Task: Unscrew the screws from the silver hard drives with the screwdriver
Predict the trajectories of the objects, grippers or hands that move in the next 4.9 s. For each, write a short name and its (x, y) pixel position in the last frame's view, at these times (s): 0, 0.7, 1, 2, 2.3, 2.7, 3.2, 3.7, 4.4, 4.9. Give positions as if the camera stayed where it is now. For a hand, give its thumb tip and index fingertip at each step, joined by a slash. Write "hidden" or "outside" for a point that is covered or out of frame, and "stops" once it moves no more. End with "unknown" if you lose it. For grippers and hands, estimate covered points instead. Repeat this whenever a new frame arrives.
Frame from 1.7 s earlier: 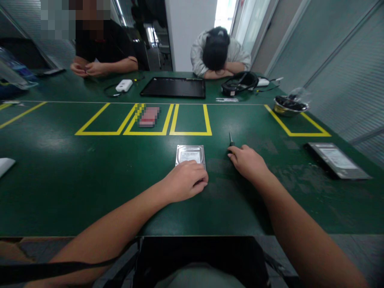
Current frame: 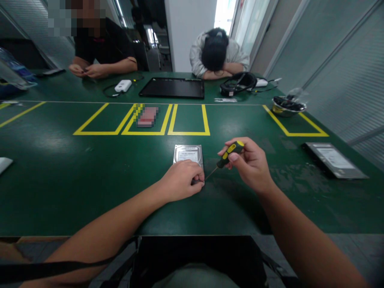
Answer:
black and yellow screwdriver: (223, 161) (221, 162) (221, 162) (217, 165) (214, 167) (213, 166) (213, 165) (211, 164) (207, 162) (208, 163)
right hand: (227, 155)/(227, 146) (225, 157)/(223, 148) (224, 158)/(223, 148) (219, 168)/(213, 152) (217, 175)/(213, 160) (215, 172)/(209, 156) (220, 165)/(208, 153) (220, 162)/(210, 159) (211, 158)/(205, 159) (216, 161)/(202, 158)

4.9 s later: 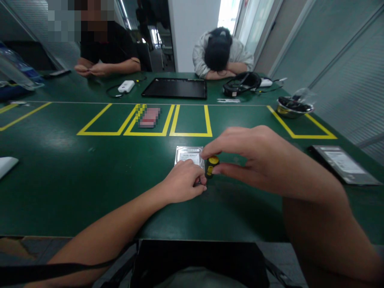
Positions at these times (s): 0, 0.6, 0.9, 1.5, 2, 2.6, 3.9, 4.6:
right hand: (218, 166)/(204, 163) (217, 167)/(208, 165) (222, 165)/(210, 165) (223, 167)/(214, 170) (218, 166)/(215, 165) (222, 169)/(210, 172) (226, 166)/(211, 171) (221, 166)/(212, 169)

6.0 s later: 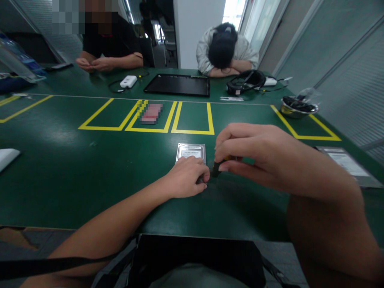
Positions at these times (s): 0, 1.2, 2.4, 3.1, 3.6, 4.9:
right hand: (225, 164)/(221, 167) (225, 164)/(223, 165) (225, 164)/(221, 166) (220, 162)/(223, 164) (223, 164)/(216, 167) (229, 161)/(214, 164)

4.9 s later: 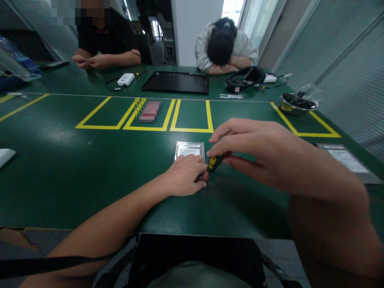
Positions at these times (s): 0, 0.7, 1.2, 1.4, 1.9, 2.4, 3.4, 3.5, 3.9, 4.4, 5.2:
black and yellow screwdriver: (213, 163) (213, 163) (212, 164) (212, 161) (216, 161) (215, 159) (265, 145) (247, 141) (236, 146) (235, 150) (234, 144)
left hand: (205, 183)/(203, 180) (205, 183)/(203, 180) (205, 183)/(203, 180) (206, 184)/(203, 180) (205, 183)/(203, 180) (204, 183)/(203, 179) (203, 187)/(204, 176) (202, 187)/(204, 175) (207, 188)/(204, 173) (209, 176)/(202, 167) (217, 167)/(204, 134)
right hand: (228, 158)/(212, 161) (222, 160)/(215, 164) (227, 157)/(212, 160) (221, 158)/(216, 155) (209, 156)/(221, 153) (202, 157)/(219, 153) (252, 149)/(260, 134) (245, 147)/(253, 137) (237, 149)/(242, 150) (230, 155)/(234, 151) (223, 154)/(232, 142)

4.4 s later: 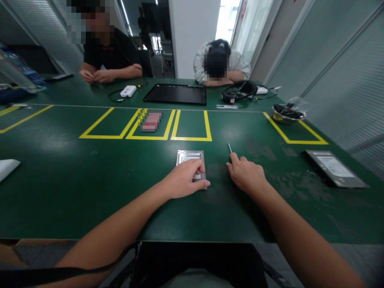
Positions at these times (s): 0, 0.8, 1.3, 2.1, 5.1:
silver hard drive: (191, 168) (192, 168) (189, 169) (190, 169) (53, 158)
left hand: (209, 183)/(203, 175) (216, 175)/(204, 143) (208, 176)/(205, 146) (203, 175)/(189, 142) (73, 152)/(46, 146)
right hand: (228, 163)/(232, 158) (221, 162)/(230, 151) (221, 161)/(229, 151) (223, 159)/(230, 148) (225, 158)/(231, 148)

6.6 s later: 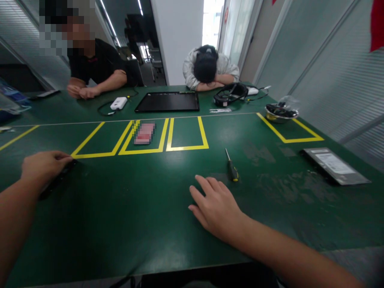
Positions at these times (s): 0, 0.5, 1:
right hand: (193, 203)/(191, 187) (193, 207)/(189, 196) (194, 208)/(188, 197)

